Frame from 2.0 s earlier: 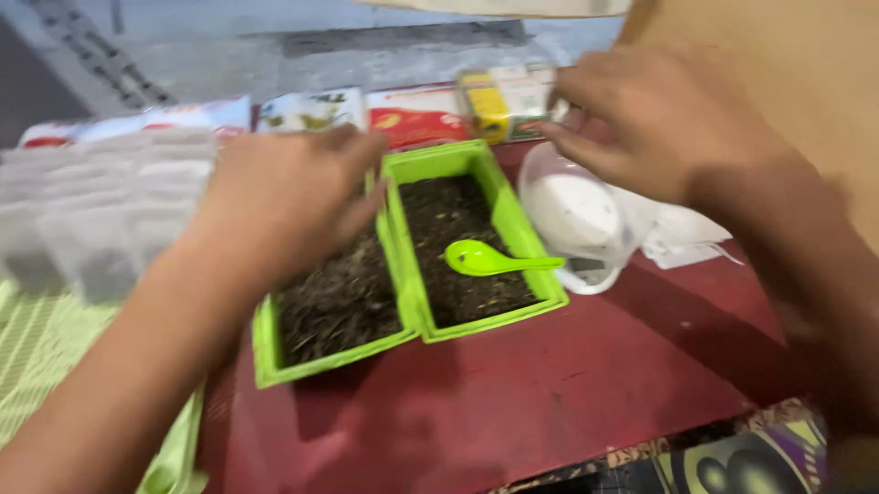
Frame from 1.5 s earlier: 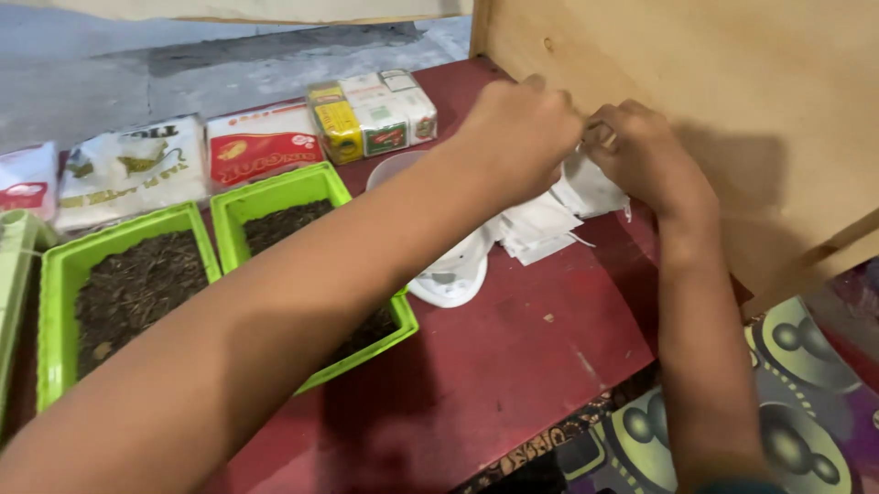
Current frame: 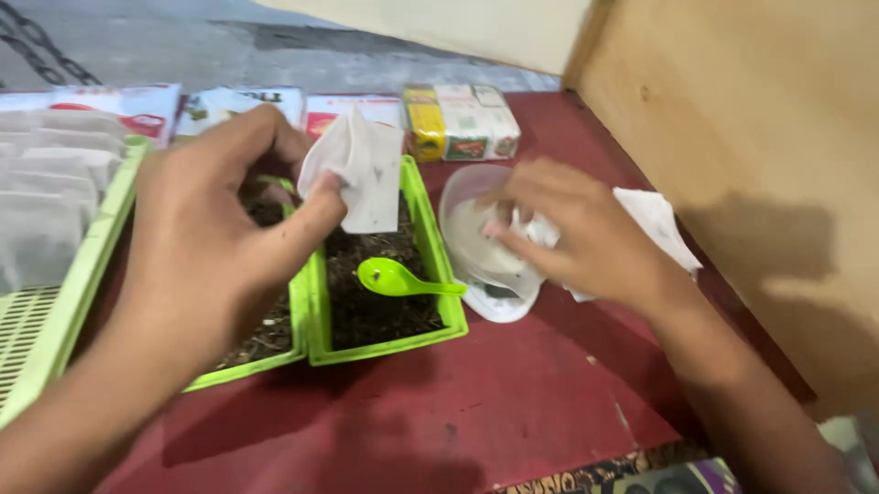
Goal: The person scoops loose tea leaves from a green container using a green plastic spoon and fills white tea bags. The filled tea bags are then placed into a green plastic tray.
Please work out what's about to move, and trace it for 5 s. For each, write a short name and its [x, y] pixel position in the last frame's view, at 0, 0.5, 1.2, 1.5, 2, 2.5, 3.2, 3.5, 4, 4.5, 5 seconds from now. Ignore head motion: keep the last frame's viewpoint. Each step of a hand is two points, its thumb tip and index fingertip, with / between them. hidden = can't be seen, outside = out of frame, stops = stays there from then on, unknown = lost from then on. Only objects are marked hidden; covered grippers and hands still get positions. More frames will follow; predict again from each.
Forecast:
green plastic spoon: [405, 281] [398, 278] [391, 242] [392, 255] [422, 276] [388, 263] [384, 252] [337, 271] [387, 277] [413, 285] [389, 245]
white drawstring tea bag: [357, 172] [306, 245] [303, 262] [290, 249] [299, 240] [292, 243] [278, 238] [240, 225] [245, 233] [251, 237] [263, 242]
left hand: [332, 181]/[303, 204] [306, 210]/[299, 208] [294, 234]/[303, 218] [289, 231]/[285, 210] [270, 217]/[277, 217] [279, 232]/[261, 193] [272, 231]/[249, 193] [232, 220]/[189, 180] [235, 219]/[205, 189] [242, 217]/[217, 189] [254, 221]/[230, 190]
right hand: [486, 228]/[488, 212] [440, 293]/[433, 264] [402, 191]/[404, 198] [386, 228]/[395, 213] [432, 237]/[450, 244] [431, 241]/[419, 252] [379, 227]/[364, 237] [324, 233]/[322, 247] [380, 243]/[367, 262] [400, 249]/[392, 272] [379, 204]/[372, 229]

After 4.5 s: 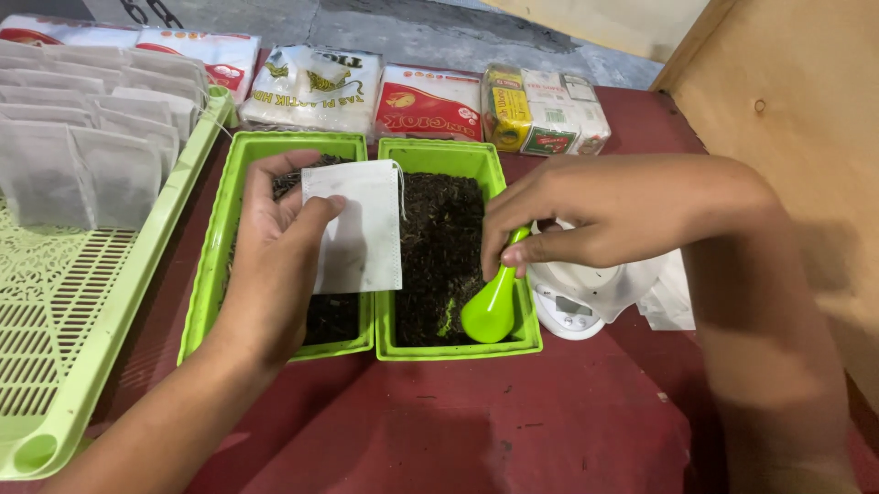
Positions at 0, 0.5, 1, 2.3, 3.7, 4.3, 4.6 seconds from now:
green plastic spoon: [496, 296] [473, 248] [476, 237] [477, 234] [464, 260] [426, 283] [436, 254]
white drawstring tea bag: [353, 226] [362, 234] [365, 234] [375, 225] [364, 231] [358, 229] [355, 230]
left hand: [339, 200]/[316, 165] [349, 206]/[328, 168] [351, 206]/[329, 166] [381, 213]/[370, 181] [349, 196]/[354, 177] [344, 197]/[341, 179] [341, 194]/[343, 173]
right hand: [508, 264]/[489, 284] [487, 208]/[471, 233] [494, 199]/[476, 228] [488, 198]/[476, 223] [476, 216]/[460, 236] [440, 240]/[424, 256] [453, 221]/[439, 228]

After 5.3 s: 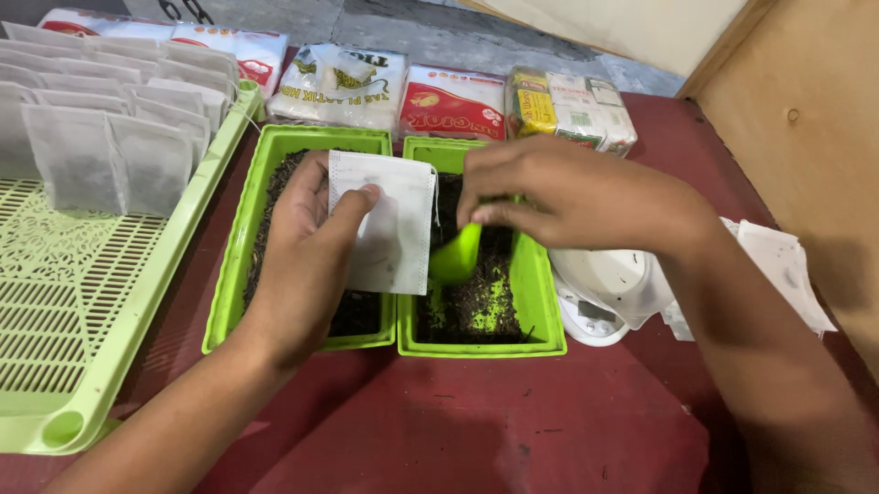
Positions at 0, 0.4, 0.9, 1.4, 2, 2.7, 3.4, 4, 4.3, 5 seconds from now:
green plastic spoon: [457, 254] [456, 250] [454, 275] [482, 275] [475, 236] [501, 237] [484, 208] [534, 223] [542, 230] [546, 218]
white drawstring tea bag: [382, 222] [383, 224] [380, 222] [380, 225] [379, 216] [377, 217] [387, 219] [416, 248] [421, 226] [435, 244]
left hand: [370, 187]/[371, 168] [370, 189]/[373, 172] [370, 188]/[371, 171] [370, 189]/[378, 163] [359, 171]/[382, 147] [365, 176]/[378, 156] [379, 186]/[379, 177] [409, 212]/[421, 203] [446, 196]/[444, 207] [458, 207]/[443, 241]
right hand: [476, 218]/[464, 228] [468, 221]/[464, 225] [472, 234]/[465, 246] [494, 237]/[487, 249] [492, 211]/[507, 217] [534, 205]/[540, 232] [503, 227]/[508, 213] [577, 255]/[571, 243] [580, 252]/[577, 234] [590, 236]/[590, 221]

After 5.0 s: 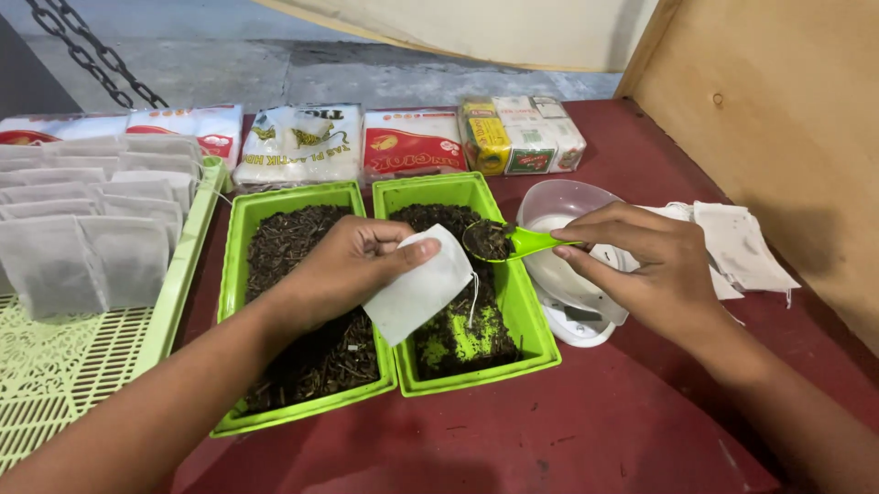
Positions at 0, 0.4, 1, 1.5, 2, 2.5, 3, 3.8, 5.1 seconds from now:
green plastic spoon: [516, 242] [517, 243] [515, 242] [518, 232] [526, 245] [524, 250] [521, 254] [523, 260] [528, 261]
white drawstring tea bag: [419, 284] [423, 290] [431, 281] [406, 244] [427, 248] [436, 264] [433, 261] [439, 272] [449, 270]
left hand: [434, 247]/[426, 279] [438, 253]/[424, 280] [430, 255]/[430, 270] [419, 229]/[408, 222] [422, 277]/[418, 252] [432, 291]/[426, 271] [438, 286]/[428, 261] [428, 283]/[434, 268] [424, 287]/[445, 275]
right hand: [558, 251]/[555, 237] [564, 250]/[559, 235] [554, 249]/[550, 233] [561, 241]/[562, 223] [572, 245]/[573, 234] [568, 248]/[569, 237] [566, 255]/[566, 242] [566, 261]/[566, 246] [565, 263]/[569, 250]

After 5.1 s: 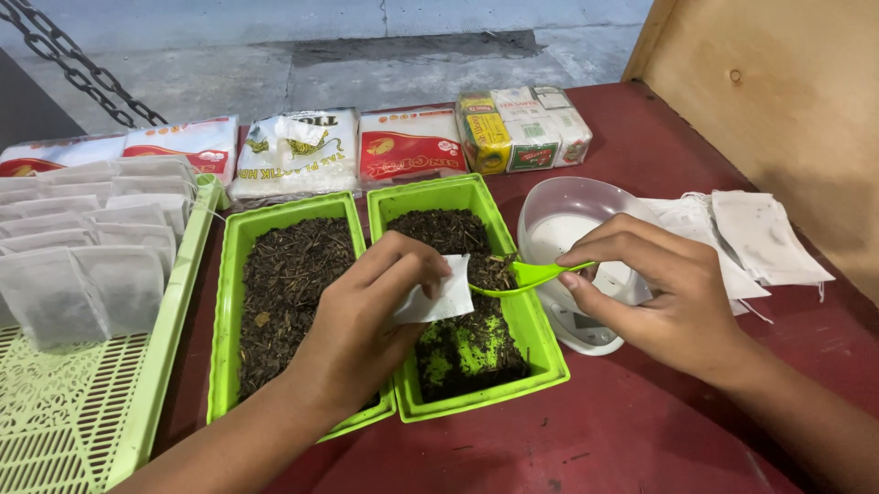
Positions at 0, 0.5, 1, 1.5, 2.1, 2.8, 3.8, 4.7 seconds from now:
green plastic spoon: [522, 276] [520, 279] [517, 282] [516, 282] [516, 282] [510, 280] [455, 245] [459, 246]
left hand: [412, 308]/[431, 297] [483, 347]/[466, 286] [477, 351]/[461, 252] [489, 371]/[465, 252] [472, 354]/[464, 256] [473, 339]/[463, 248] [472, 297]/[452, 218] [439, 274]/[459, 236]
right hand: [562, 277]/[566, 262] [560, 278]/[557, 264] [554, 284]/[553, 267] [552, 288]/[549, 267] [551, 288]/[545, 270] [543, 292]/[535, 267] [504, 233]/[500, 256] [499, 226]/[513, 247]

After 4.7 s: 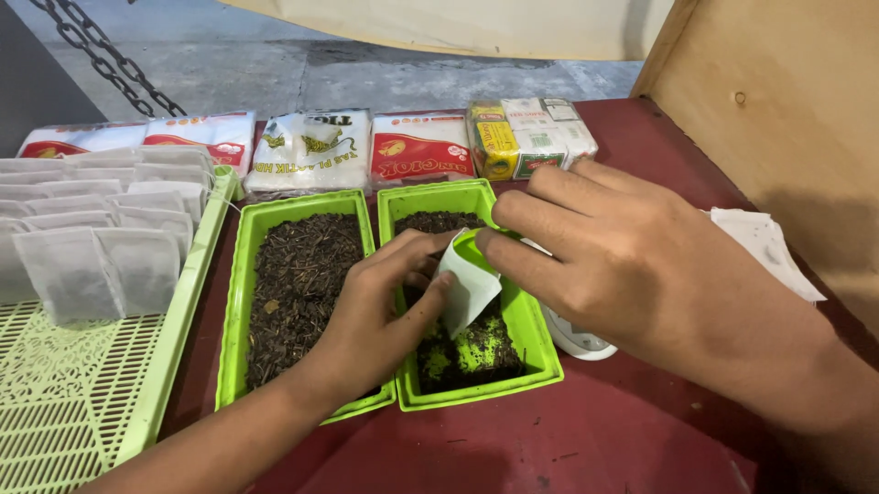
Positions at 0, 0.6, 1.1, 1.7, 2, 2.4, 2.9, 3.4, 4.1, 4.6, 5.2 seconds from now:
green plastic spoon: [472, 248] [521, 204] [503, 210] [488, 215] [465, 222] [467, 221] [475, 282] [481, 295] [516, 212] [511, 198] [510, 198]
white drawstring tea bag: [463, 285] [407, 234] [423, 260] [419, 262] [426, 270] [426, 252] [417, 251] [422, 253] [440, 277] [418, 254] [426, 267]
left hand: [451, 274]/[470, 240] [403, 235]/[384, 249] [412, 247]/[384, 265] [414, 246]/[392, 255] [431, 260]/[428, 236] [416, 246]/[426, 235] [409, 239]/[411, 219] [421, 249]/[399, 281] [442, 263]/[429, 287] [402, 233]/[406, 219] [424, 247]/[420, 245]
right hand: [511, 232]/[523, 252] [547, 191]/[545, 177] [477, 225]/[464, 218] [481, 216]/[479, 209] [491, 221]/[478, 215] [490, 221]/[486, 215] [482, 256]/[481, 261] [482, 259]/[488, 270] [554, 165]/[549, 181] [557, 161]/[545, 163] [556, 161]/[547, 164]

